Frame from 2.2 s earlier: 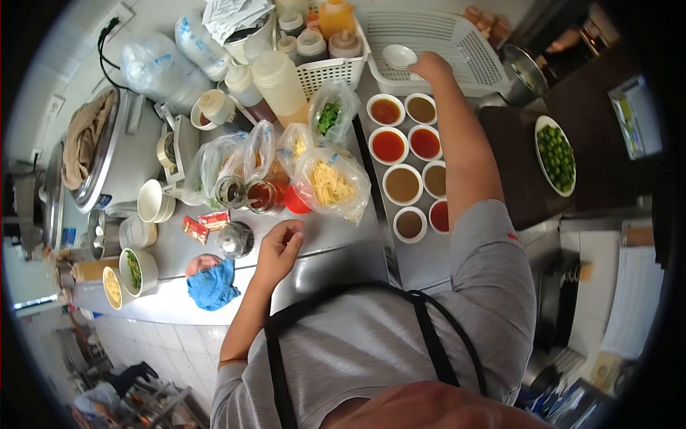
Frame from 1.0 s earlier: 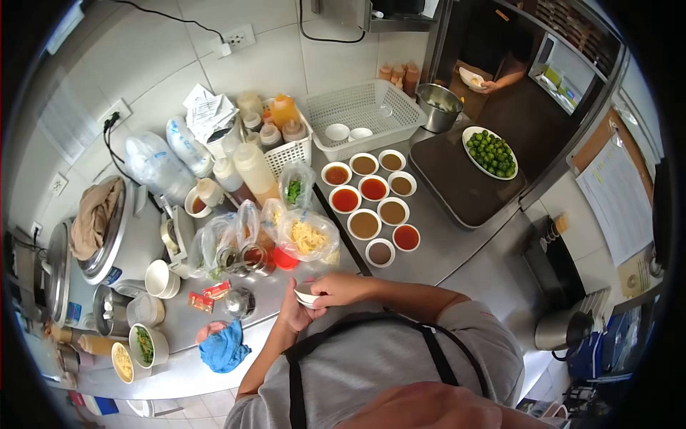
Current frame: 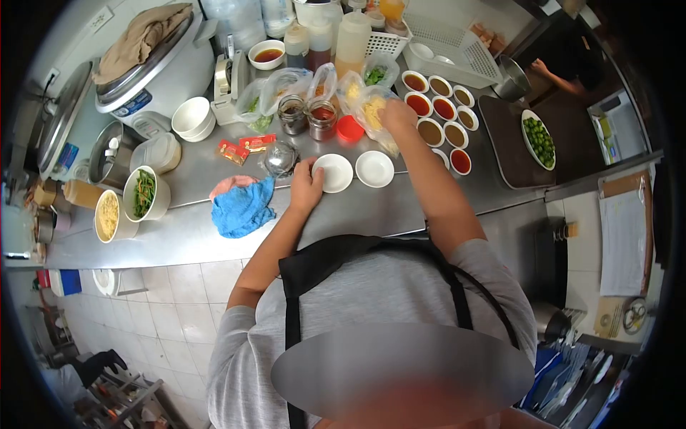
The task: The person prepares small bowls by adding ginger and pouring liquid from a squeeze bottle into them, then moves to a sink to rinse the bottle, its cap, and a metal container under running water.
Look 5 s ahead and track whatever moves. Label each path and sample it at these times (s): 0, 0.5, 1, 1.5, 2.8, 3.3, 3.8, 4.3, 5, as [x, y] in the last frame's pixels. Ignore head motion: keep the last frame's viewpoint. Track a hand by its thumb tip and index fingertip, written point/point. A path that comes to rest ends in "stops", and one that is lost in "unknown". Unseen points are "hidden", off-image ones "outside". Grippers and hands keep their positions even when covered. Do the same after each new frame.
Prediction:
pinch of shredded ginger: hidden [398, 102] [335, 164] [332, 163] [372, 171] stops
left hand: [319, 168]/[314, 161] [317, 168]/[311, 158] [330, 166]/[325, 168] [331, 167]/[327, 166] [333, 160]/[331, 152] [326, 173]/[325, 171] [332, 178]/[326, 158] [328, 193]/[307, 170] [326, 192]/[305, 169]
right hand: [383, 111]/[388, 110] [402, 103]/[399, 101] [343, 163]/[341, 162] [336, 162]/[336, 161] [381, 162]/[376, 164] [382, 160]/[380, 162] [374, 162]/[382, 156] outside outside

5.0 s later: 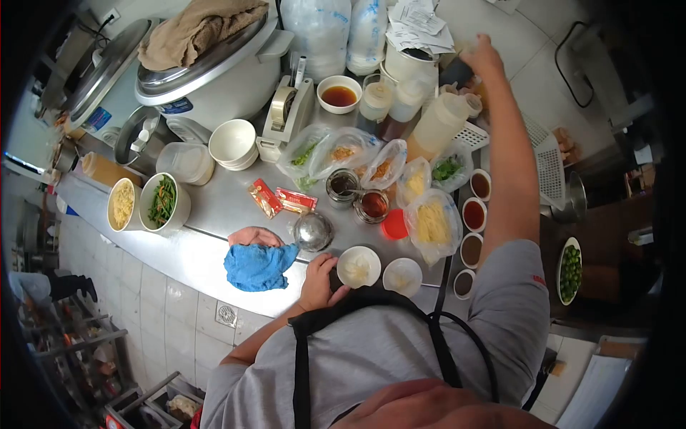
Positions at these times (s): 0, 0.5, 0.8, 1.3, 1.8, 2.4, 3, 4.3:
squeeze bottle of dark sauce: [459, 71] [513, 182] [456, 313] [437, 315] [461, 305] [463, 299] [464, 297] [436, 296]
left hand: [345, 286]/[334, 258] [395, 219]/[418, 221] [411, 279]/[436, 304] [385, 300]/[389, 282] [267, 256]/[262, 244] stops
right hand: [461, 52]/[479, 37] [575, 177]/[600, 120] [463, 348]/[519, 306] [434, 331]/[448, 302] [461, 305]/[452, 286] [460, 298]/[451, 281] [457, 294]/[453, 285] [437, 296]/[426, 278]

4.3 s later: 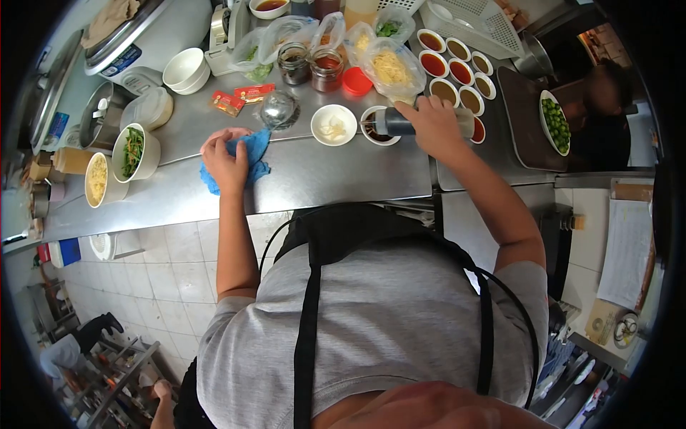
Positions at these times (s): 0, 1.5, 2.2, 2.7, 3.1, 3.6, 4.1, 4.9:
small white bowl: [333, 125] [336, 124] [335, 124] [336, 123] [337, 122] [339, 120] [340, 118] [367, 128]
small white bowl: [379, 125] [379, 125] [379, 125] [379, 125] [379, 125] [379, 125] [379, 125] [396, 132]
squeeze bottle of dark sauce: [420, 122] [399, 97] [402, 95] [410, 97] [414, 74] outside hidden hidden
left hand: [241, 143]/[230, 135] [344, 145]/[319, 105] [345, 147]/[318, 104] [348, 143]/[322, 102] [348, 142]/[328, 96] [349, 140]/[335, 93] [348, 140]/[334, 91] [371, 150]/[370, 103]
right hand: [421, 124]/[402, 105] [388, 99]/[385, 96] [396, 94]/[381, 89] [405, 99]/[389, 91] [418, 94]/[413, 61] outside outside [395, 149]/[409, 115]

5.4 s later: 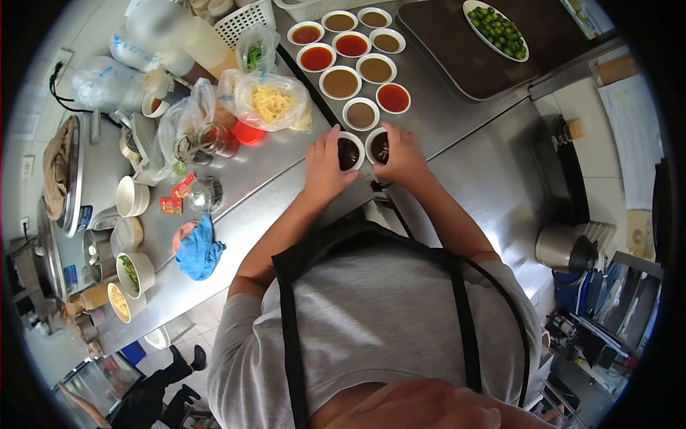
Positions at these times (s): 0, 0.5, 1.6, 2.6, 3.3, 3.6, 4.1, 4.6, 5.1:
small white bowl: [347, 152] [368, 145] [361, 146] stops
small white bowl: [381, 147] [397, 134] stops
squeeze bottle of light brown sauce: outside outside outside outside [242, 2] outside [429, 36] [449, 86] [448, 88]
left hand: [355, 172]/[336, 127] [375, 167]/[353, 120] [246, 151]/[232, 136] [286, 141]/[283, 128] outside outside [436, 21]/[410, 7] [429, 75]/[440, 76] [429, 79]/[444, 79]
right hand: [380, 164]/[387, 124] [395, 151]/[404, 108] outside [419, 92]/[417, 88] [424, 88]/[424, 71] [404, 52]/[407, 30] [419, 67]/[444, 36] [473, 107]/[469, 83] [473, 105]/[469, 85]

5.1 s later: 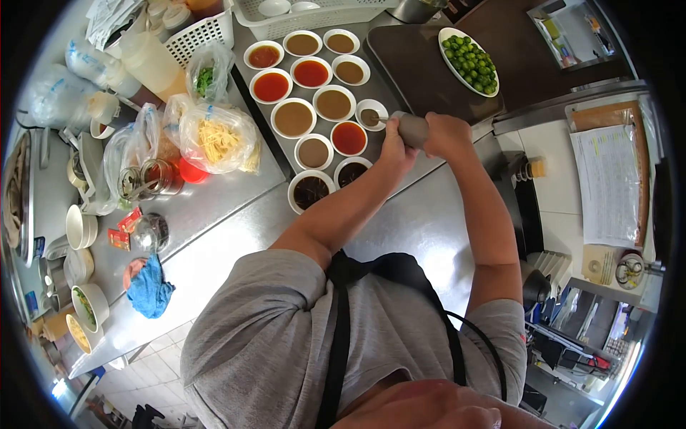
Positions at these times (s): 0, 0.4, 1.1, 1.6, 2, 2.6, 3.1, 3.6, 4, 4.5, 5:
squeeze bottle of light brown sauce: [411, 130] [411, 130] [413, 135] [347, 49] [168, 50] [188, 197] [183, 219] [182, 212] [184, 203] [188, 197] [186, 208]
left hand: [391, 118]/[407, 118] [393, 118]/[406, 118] [397, 120]/[405, 121] [360, 54]/[326, 18] [168, 43]/[146, 32] [194, 227]/[164, 170] [207, 240]/[178, 195] [201, 226]/[169, 201] [203, 207]/[172, 191] [207, 204]/[178, 183] [203, 225]/[183, 187]
right hand: [435, 153]/[434, 130] [435, 152]/[434, 132] [429, 164]/[434, 131] [373, 9]/[367, 2] [189, 93]/[187, 44] [205, 224]/[188, 177] [205, 232]/[148, 217] [186, 234]/[175, 191] [181, 226]/[182, 178] [183, 221]/[186, 173] [190, 228]/[163, 193]

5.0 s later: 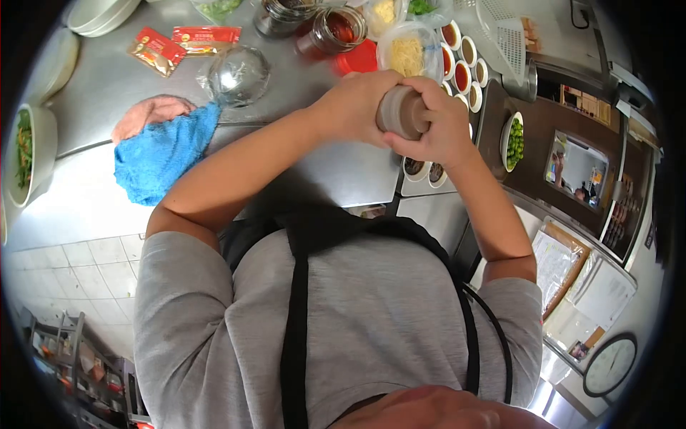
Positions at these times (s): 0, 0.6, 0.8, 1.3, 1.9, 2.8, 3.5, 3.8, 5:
squeeze bottle of light brown sauce: [397, 112] [408, 111] [405, 110] [398, 107] [397, 101] [471, 204] [470, 193] stops
tiny white sauce dish: [486, 31] [486, 31] [486, 31] [494, 82] [494, 154] [456, 165] stops
left hand: [396, 141]/[408, 89] [405, 140]/[409, 76] [405, 139]/[409, 77] [413, 142]/[390, 73] [403, 133]/[400, 71] [462, 225]/[475, 179] [362, 121]/[365, 97] [369, 123]/[376, 103] [369, 123]/[378, 108]
right hand: [389, 135]/[405, 79] [479, 104]/[489, 66] [523, 50]/[527, 47] [473, 26]/[478, 28] [495, 164]/[497, 162] [453, 218]/[477, 190] [471, 208]/[481, 191] stops

